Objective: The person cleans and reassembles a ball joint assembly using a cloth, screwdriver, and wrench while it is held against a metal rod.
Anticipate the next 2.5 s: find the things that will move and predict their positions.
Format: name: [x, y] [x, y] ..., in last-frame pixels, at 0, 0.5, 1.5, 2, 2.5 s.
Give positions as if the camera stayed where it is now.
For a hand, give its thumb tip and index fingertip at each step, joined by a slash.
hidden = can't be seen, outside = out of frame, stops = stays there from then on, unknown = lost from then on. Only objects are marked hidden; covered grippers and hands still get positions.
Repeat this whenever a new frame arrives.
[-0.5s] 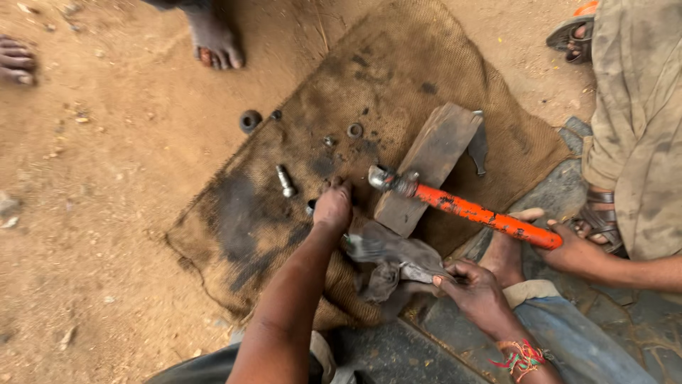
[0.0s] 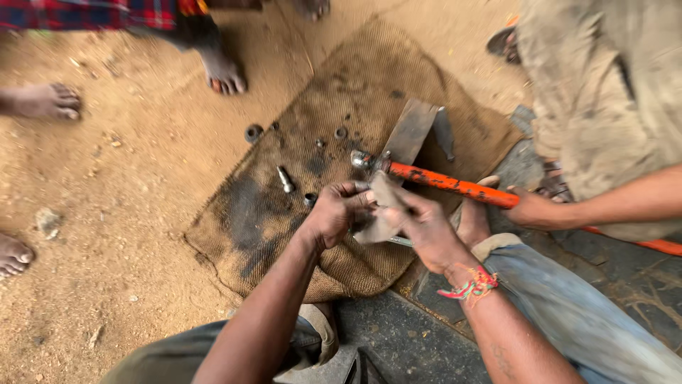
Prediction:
grey cloth rag: [382, 211] [419, 244] [403, 210] [405, 212] [424, 220]
left hand: [370, 195]/[375, 192] [412, 251]/[400, 220] [385, 182]/[369, 164] [400, 181]/[400, 182] [418, 223]/[409, 193]
right hand: [390, 210]/[386, 187] [441, 189]/[430, 192] [433, 208]/[422, 183] [421, 217]/[421, 199] [440, 192]/[431, 192]

